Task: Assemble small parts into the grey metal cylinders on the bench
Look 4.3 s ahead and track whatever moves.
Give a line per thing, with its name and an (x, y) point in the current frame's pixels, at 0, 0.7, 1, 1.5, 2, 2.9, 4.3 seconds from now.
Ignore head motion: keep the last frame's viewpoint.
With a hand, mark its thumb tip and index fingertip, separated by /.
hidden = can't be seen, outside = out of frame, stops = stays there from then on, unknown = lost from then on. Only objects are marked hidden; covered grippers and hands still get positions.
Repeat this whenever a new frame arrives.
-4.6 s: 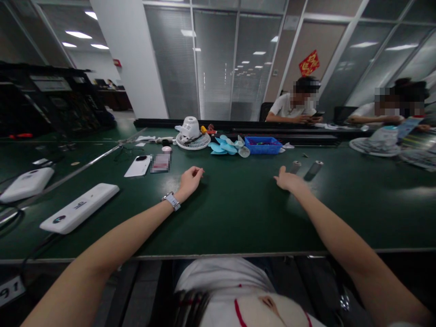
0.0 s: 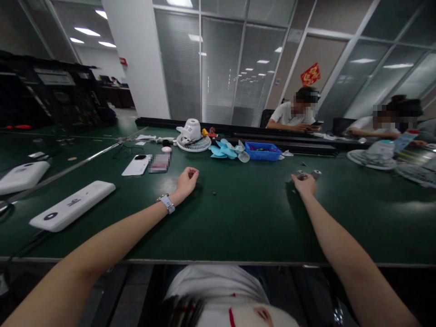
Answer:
grey metal cylinder: (300, 178) (296, 178) (296, 178) (296, 178) (301, 176) (301, 176) (241, 178)
small dark part: (215, 193) (216, 194) (282, 162) hidden hidden hidden (210, 189)
left hand: (197, 172)/(197, 172) (198, 174)/(197, 173) (198, 174)/(197, 173) (198, 175)/(197, 174) (198, 175)/(198, 174) (199, 175)/(198, 174) (210, 183)/(211, 180)
right hand: (293, 176)/(302, 176) (222, 195)/(215, 194) (282, 166)/(282, 162) (300, 169)/(301, 169) (298, 171)/(301, 169) (289, 174)/(298, 171) (237, 182)/(242, 167)

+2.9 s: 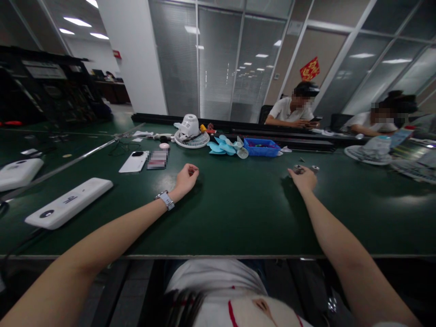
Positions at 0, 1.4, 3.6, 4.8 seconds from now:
grey metal cylinder: (298, 172) (239, 173) (295, 173) (295, 173)
left hand: (197, 171)/(196, 170) (208, 179)/(209, 176) (202, 170)/(203, 175) (202, 170)/(203, 175)
right hand: (287, 169)/(296, 166) (235, 177)/(240, 163) unknown

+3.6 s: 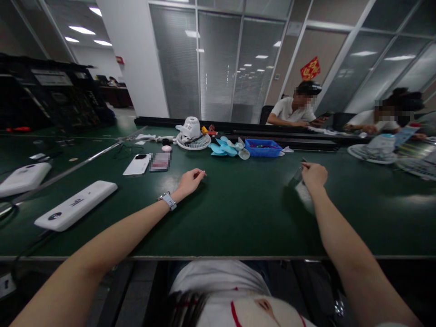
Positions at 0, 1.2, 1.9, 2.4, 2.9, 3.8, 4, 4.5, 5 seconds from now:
grey metal cylinder: (298, 174) (298, 174) (302, 173) (243, 173) (223, 184) (289, 170) (299, 173) stops
small dark part: (211, 187) (211, 187) (211, 187) (211, 187) (211, 187) (211, 187) (211, 187) (221, 183) (230, 179)
left hand: (205, 171)/(205, 176) (205, 172)/(205, 176) (204, 172)/(205, 176) (215, 177)/(213, 170) (223, 177)/(224, 176) (202, 172)/(204, 172) stops

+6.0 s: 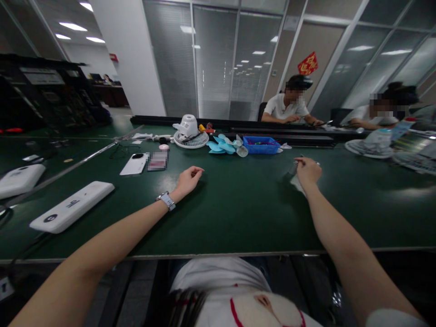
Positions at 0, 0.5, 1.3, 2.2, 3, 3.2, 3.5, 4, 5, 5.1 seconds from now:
grey metal cylinder: (294, 168) (294, 168) (299, 168) (223, 179) (222, 181) (245, 168) (291, 166) stops
small dark part: hidden hidden hidden hidden (211, 184) (210, 183) (209, 183) (209, 183) (291, 157) hidden
left hand: (201, 172)/(203, 172) (201, 172)/(203, 172) (202, 172)/(204, 172) (218, 177)/(220, 171) (209, 183)/(208, 181) (209, 182)/(209, 179) (202, 171)/(204, 172) stops
right hand: (301, 162)/(296, 158) (300, 162)/(295, 161) (290, 165)/(298, 165) (217, 184)/(220, 178) (217, 186)/(221, 179) (240, 170)/(244, 167) (283, 164)/(290, 163) (230, 178)/(228, 166) (294, 160)/(292, 156) (294, 161)/(291, 157)

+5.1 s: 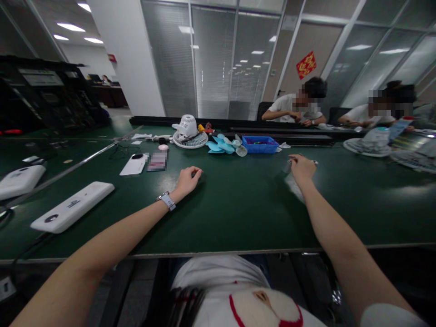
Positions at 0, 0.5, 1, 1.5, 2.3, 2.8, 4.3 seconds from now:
grey metal cylinder: (287, 167) (287, 167) (290, 164) (290, 165) (226, 176) (220, 182) (281, 166)
left hand: (201, 171)/(202, 173) (201, 171)/(202, 173) (201, 172)/(202, 173) (201, 172)/(203, 174) (216, 173)/(217, 170) (219, 171)/(219, 172) (198, 168)/(199, 171)
right hand: (292, 160)/(290, 156) (292, 158)/(289, 156) (287, 161)/(287, 158) (284, 165)/(291, 161) (221, 183)/(227, 175) (215, 189)/(221, 181) (210, 193)/(201, 190)

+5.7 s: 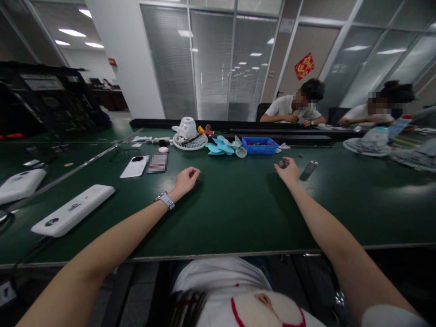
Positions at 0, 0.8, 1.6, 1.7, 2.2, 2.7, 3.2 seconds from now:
grey metal cylinder: (283, 165) (283, 166) (222, 183) (222, 182) (280, 164) (290, 168) (290, 168)
small dark part: hidden hidden hidden (216, 174) (211, 184) (211, 184) (232, 175)
left hand: (199, 171)/(199, 173) (199, 172)/(201, 172) (218, 174)/(219, 174) (214, 175)/(216, 175) (203, 172)/(205, 172) stops
right hand: (276, 164)/(284, 158) (276, 166)/(284, 166) (216, 190)/(221, 182) (215, 191)/(221, 182) (271, 164)/(280, 163) (237, 173)/(240, 159) (241, 177)/(232, 175)

